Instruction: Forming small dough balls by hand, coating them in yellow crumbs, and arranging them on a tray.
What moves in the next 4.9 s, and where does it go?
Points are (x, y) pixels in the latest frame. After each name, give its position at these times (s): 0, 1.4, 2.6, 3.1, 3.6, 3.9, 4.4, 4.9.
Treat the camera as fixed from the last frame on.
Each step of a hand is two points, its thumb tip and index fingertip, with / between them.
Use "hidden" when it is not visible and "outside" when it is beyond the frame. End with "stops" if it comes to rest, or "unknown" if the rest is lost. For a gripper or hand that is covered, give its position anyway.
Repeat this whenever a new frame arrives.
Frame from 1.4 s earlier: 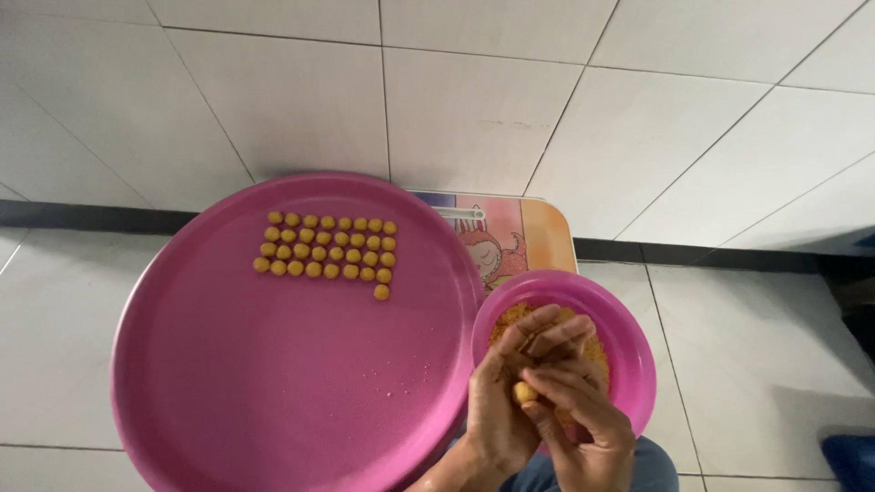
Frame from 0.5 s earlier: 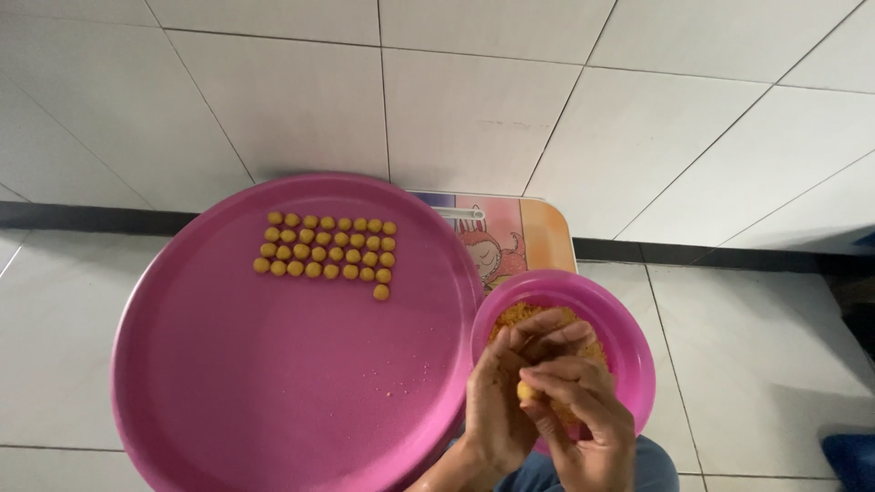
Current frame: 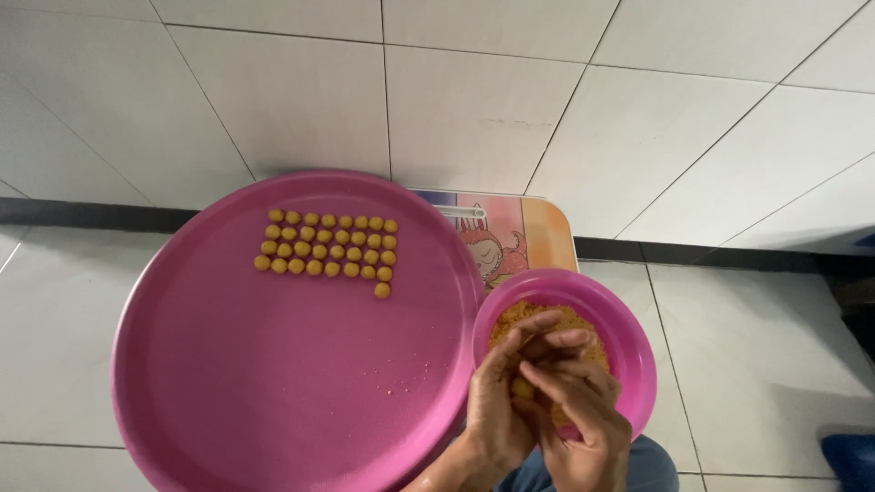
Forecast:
small yellow dough ball: (522, 388) (518, 391) (554, 362) (386, 289) (371, 280) stops
left hand: (522, 332)/(557, 321) (522, 335)/(559, 325) (474, 387)/(491, 367) (298, 370)/(311, 343) (269, 371)/(285, 347) (270, 376)/(284, 349) (274, 383)/(283, 355) (269, 383)/(276, 357)
right hand: (521, 394)/(529, 366) (522, 400)/(522, 378) (553, 378)/(573, 350) (386, 297)/(387, 280) (370, 287)/(378, 255) (376, 294)/(379, 255) (376, 293)/(383, 258) (384, 290)/(395, 260)

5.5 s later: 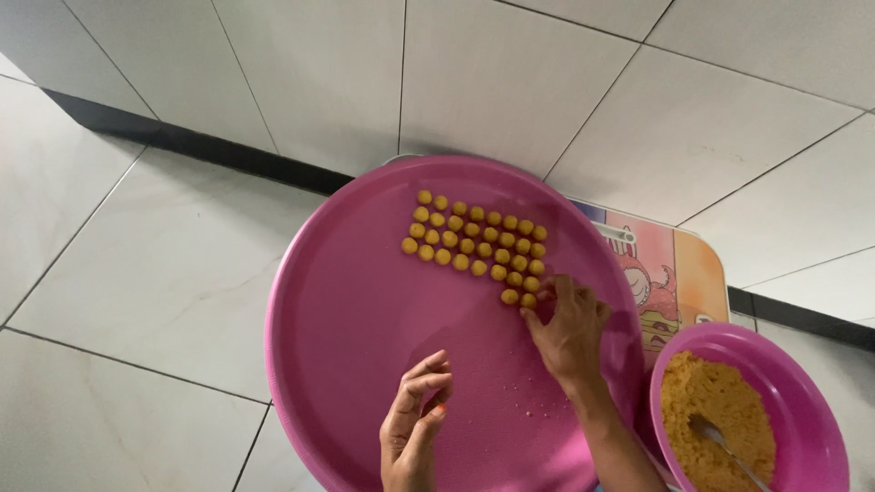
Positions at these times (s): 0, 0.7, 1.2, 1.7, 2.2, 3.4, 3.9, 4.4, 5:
metal spoon: (723, 444) (723, 444) (723, 444) (723, 444) (723, 444) (762, 407) (778, 444) (778, 452) (801, 465)
left hand: (439, 409)/(450, 382) (441, 411)/(450, 383) (440, 411)/(448, 383) (455, 414)/(466, 385) (626, 457)/(632, 429) (786, 481)/(780, 430) (787, 479)/(784, 433) (782, 472)/(776, 427) (751, 409)/(761, 386)
right hand: (519, 309)/(544, 286) (512, 313)/(515, 285) (508, 300)/(512, 282) (540, 310)/(547, 280) (766, 438)/(768, 411) (798, 442)/(774, 397) (808, 457)/(771, 436) (802, 465)/(768, 443) (844, 488)/(812, 462)

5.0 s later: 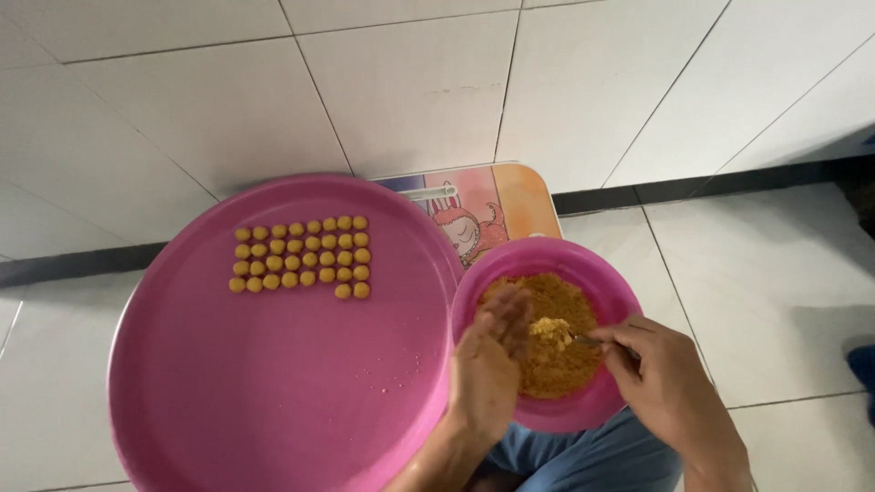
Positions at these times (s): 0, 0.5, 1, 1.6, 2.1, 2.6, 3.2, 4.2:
metal spoon: (581, 340) (543, 354) (523, 373) (550, 373) (558, 332) (549, 347) (553, 349) (474, 374)
small yellow dough ball: (550, 329) (522, 352) (505, 353) (483, 349) (466, 352) (471, 351) (489, 350) (475, 348)
left hand: (492, 315)/(511, 288) (517, 303)/(540, 283) (500, 299)/(512, 274) (481, 297)/(480, 261) (465, 308)/(464, 272) (471, 307)/(471, 272) (487, 304)/(491, 266) (477, 298)/(476, 268)
right hand: (607, 347)/(586, 335) (581, 391)/(559, 364) (548, 412)/(526, 389) (580, 425)/(566, 388) (586, 352)/(569, 329) (570, 351)/(552, 339) (585, 373)/(567, 347) (509, 421)/(483, 389)

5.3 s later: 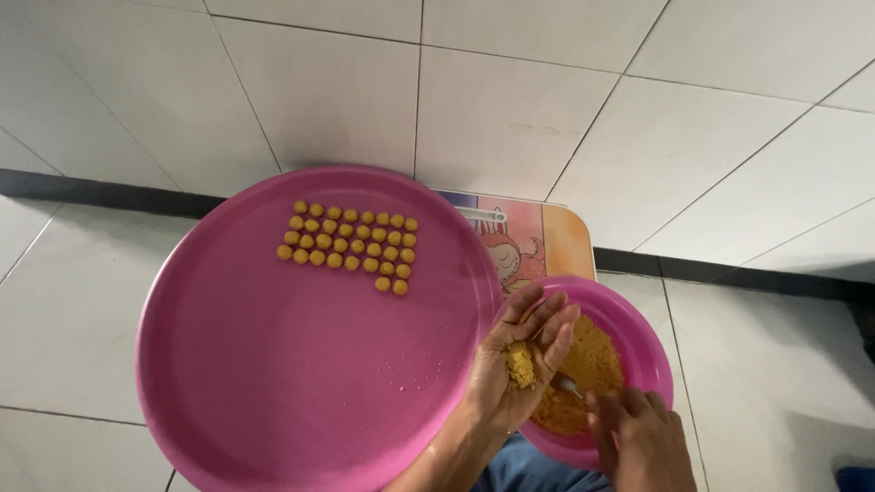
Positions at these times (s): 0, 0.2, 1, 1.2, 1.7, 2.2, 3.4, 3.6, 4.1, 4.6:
metal spoon: (577, 392) (629, 430) stops
small yellow dough ball: (520, 364) (526, 360) (539, 364) (536, 360) (536, 364) stops
left hand: (535, 315)/(542, 285) (539, 317)/(547, 290) (557, 325)/(564, 296) (560, 333)/(563, 296) (564, 346)/(557, 330) (551, 348)/(562, 326) (567, 326)/(572, 306) (558, 335)/(576, 319) (542, 319)/(569, 303) (553, 325)/(576, 304)
right hand: (589, 417)/(589, 397) (559, 426)/(571, 405) (540, 386)/(547, 364) (546, 388)/(539, 366) (541, 379)/(534, 368) (539, 376)/(541, 369) (549, 373)/(548, 352) (541, 373)/(542, 359) (549, 379)/(548, 352) (548, 383)/(547, 364)

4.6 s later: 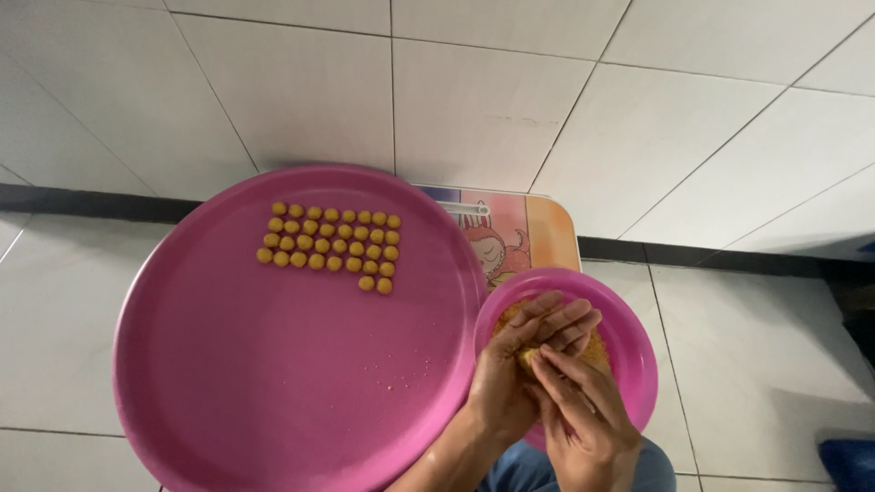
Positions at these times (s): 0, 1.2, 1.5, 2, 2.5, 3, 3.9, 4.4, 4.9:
small yellow dough ball: (529, 358) (523, 361) (528, 360) (529, 361) (529, 362) (529, 363) (532, 373) stops
left hand: (539, 318)/(562, 295) (528, 310)/(562, 300) (527, 315)/(554, 306) (541, 329)/(562, 313) (534, 333)/(558, 314) (538, 324)/(564, 310) (541, 334)/(562, 318) (539, 343)/(563, 327) (538, 333)/(560, 325)

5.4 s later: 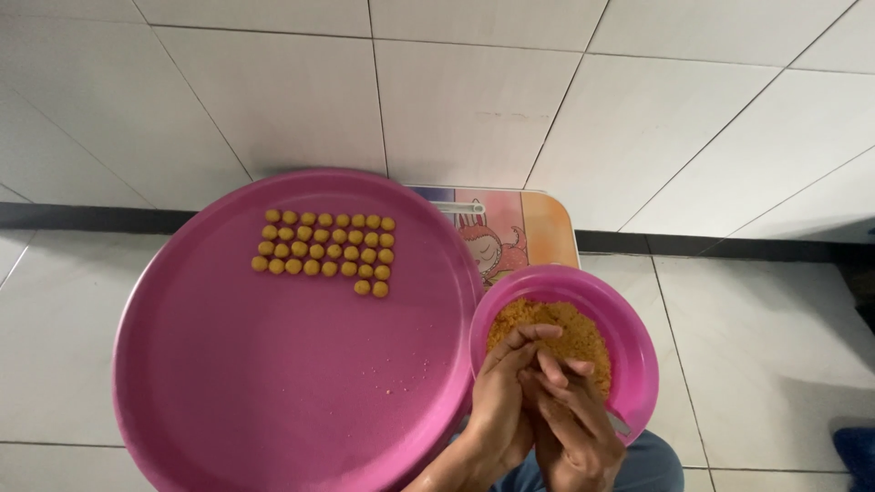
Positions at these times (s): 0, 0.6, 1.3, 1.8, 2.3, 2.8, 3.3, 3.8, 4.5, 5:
left hand: (533, 347)/(557, 333) (529, 342)/(551, 328) (536, 332)/(559, 323) (538, 327)/(560, 314) (534, 336)/(557, 326) (543, 333)/(569, 310) (547, 349)/(569, 339) (544, 333)/(565, 320) (551, 342)/(567, 322) (560, 346)/(568, 336)
right hand: (526, 394)/(532, 382) (529, 393)/(528, 368) (540, 386)/(534, 358) (544, 390)/(539, 364) (528, 381)/(531, 364) (543, 398)/(553, 366) (549, 392)/(543, 371) (547, 392)/(559, 361) (546, 396)/(565, 365) (543, 393)/(552, 377)

